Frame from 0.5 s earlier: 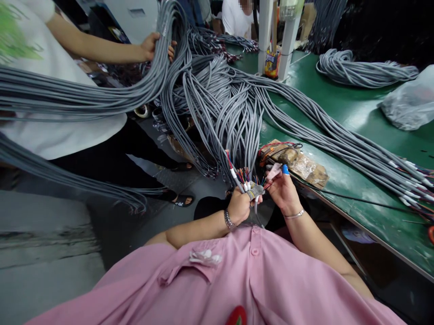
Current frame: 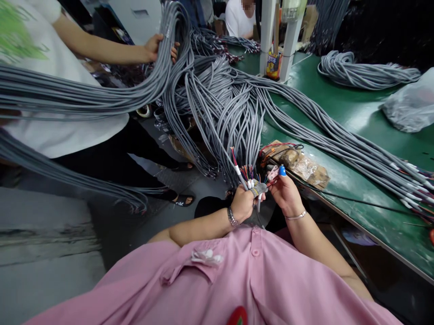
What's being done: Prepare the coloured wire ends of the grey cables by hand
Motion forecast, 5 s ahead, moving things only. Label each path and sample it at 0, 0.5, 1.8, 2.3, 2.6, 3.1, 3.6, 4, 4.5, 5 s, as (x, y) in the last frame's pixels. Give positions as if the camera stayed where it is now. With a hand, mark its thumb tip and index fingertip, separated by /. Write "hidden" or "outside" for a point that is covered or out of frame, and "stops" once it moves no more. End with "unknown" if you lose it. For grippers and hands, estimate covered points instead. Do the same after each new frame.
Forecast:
bunch of grey cables with coloured wire ends: (249, 182) (246, 185) (251, 192) (250, 190) (247, 188) (247, 183) (254, 179) (255, 180) (248, 183) (250, 181)
left hand: (266, 185)/(261, 191) (263, 186)/(260, 193) (267, 196)/(263, 205) (267, 195)/(264, 203) (262, 192)/(262, 198) (263, 187)/(259, 194) (269, 184)/(263, 191) (270, 185)/(264, 191) (265, 187)/(260, 193) (266, 184)/(261, 193)
right hand: (279, 169)/(274, 172) (281, 168)/(274, 173) (270, 193)/(269, 193) (269, 194)/(269, 196) (270, 195)/(272, 199) (287, 175)/(274, 180) (286, 168)/(272, 175) (284, 165)/(274, 171) stops

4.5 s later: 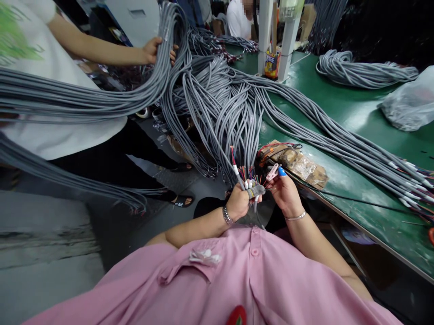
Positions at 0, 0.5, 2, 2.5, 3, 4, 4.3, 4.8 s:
bunch of grey cables with coloured wire ends: (248, 183) (249, 182) (246, 182) (245, 191) (247, 192) (250, 191) (259, 195) (257, 194)
left hand: (264, 187)/(259, 194) (265, 184)/(260, 193) (258, 182)/(258, 190) (258, 194)/(258, 202) (260, 194)/(259, 203) (265, 194)/(262, 204) (272, 201)/(267, 206) (271, 198)/(265, 206)

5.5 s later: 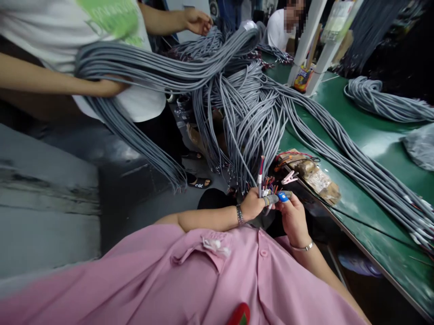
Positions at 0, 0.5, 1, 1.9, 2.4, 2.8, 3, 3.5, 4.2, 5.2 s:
bunch of grey cables with coloured wire ends: (266, 191) (243, 164) (260, 181) (260, 184) (260, 181) (260, 181) (258, 182) (259, 180) (264, 193) (260, 189)
left hand: (278, 197)/(272, 203) (257, 167)/(256, 169) (278, 188)/(271, 193) (278, 191)/(270, 197) (278, 187)/(271, 192) (278, 188)/(271, 193) (274, 188)/(271, 194) (274, 186)/(271, 189) (279, 204)/(272, 208) (276, 197)/(269, 202)
right hand: (280, 196)/(280, 198) (288, 196)/(283, 197) (299, 181)/(286, 181) (300, 176)/(287, 178) (296, 176)/(286, 179) (301, 176)/(287, 179) (298, 178)/(290, 180) (293, 176)/(288, 176) (279, 194)/(278, 195) (281, 195)/(283, 198)

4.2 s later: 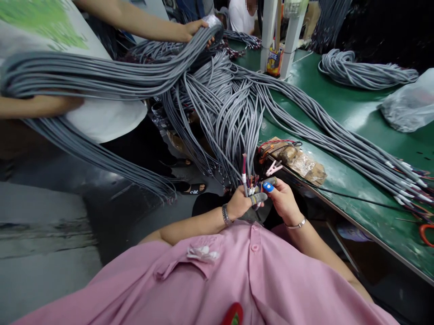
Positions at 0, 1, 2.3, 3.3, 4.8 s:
bunch of grey cables with coloured wire ends: (250, 189) (246, 185) (247, 177) (250, 175) (239, 222)
left hand: (267, 197)/(261, 202) (263, 190)/(258, 197) (264, 180)/(259, 187) (267, 182)/(261, 186) (252, 236)/(240, 229)
right hand: (265, 186)/(265, 187) (269, 186)/(271, 189) (285, 163)/(274, 170) (281, 163)/(274, 168) (279, 204)/(277, 204)

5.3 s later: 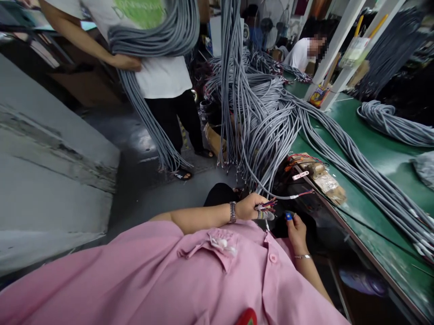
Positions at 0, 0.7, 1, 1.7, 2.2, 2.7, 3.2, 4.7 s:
bunch of grey cables with coloured wire ends: (262, 208) (264, 206) (266, 201) (276, 193) (275, 188) (279, 188) (271, 187) (266, 179)
left hand: (273, 222)/(263, 216) (277, 223)/(267, 217) (277, 220)/(266, 214) (286, 207)/(278, 206) (280, 206)/(277, 202) (286, 204)/(281, 202) (286, 194)/(280, 198) (280, 185)/(276, 191)
right hand: (289, 216)/(286, 214) (288, 218)/(287, 214) (287, 217)/(286, 213) (288, 217)/(286, 211) (278, 193)/(277, 191) (282, 193)/(283, 192) (287, 195)/(287, 195) (283, 190)/(283, 193)

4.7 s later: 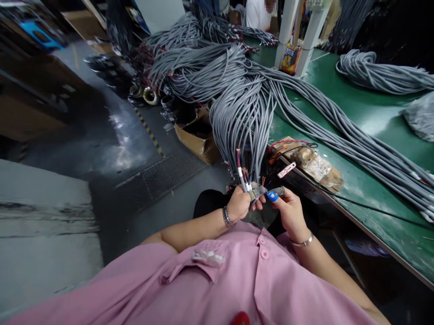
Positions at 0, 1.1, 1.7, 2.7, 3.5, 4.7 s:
bunch of grey cables with coloured wire ends: (247, 185) (260, 175) (264, 173) (263, 175) (262, 178) (258, 180)
left hand: (265, 188)/(262, 195) (273, 185)/(271, 189) (271, 182)/(273, 186) (272, 186)/(274, 191) (279, 186)/(275, 190) (276, 188)/(272, 192)
right hand: (270, 195)/(271, 196) (292, 169)/(283, 171) (297, 163)/(285, 167) (302, 168)/(284, 171) (293, 167)/(285, 172) (298, 171)/(288, 174)

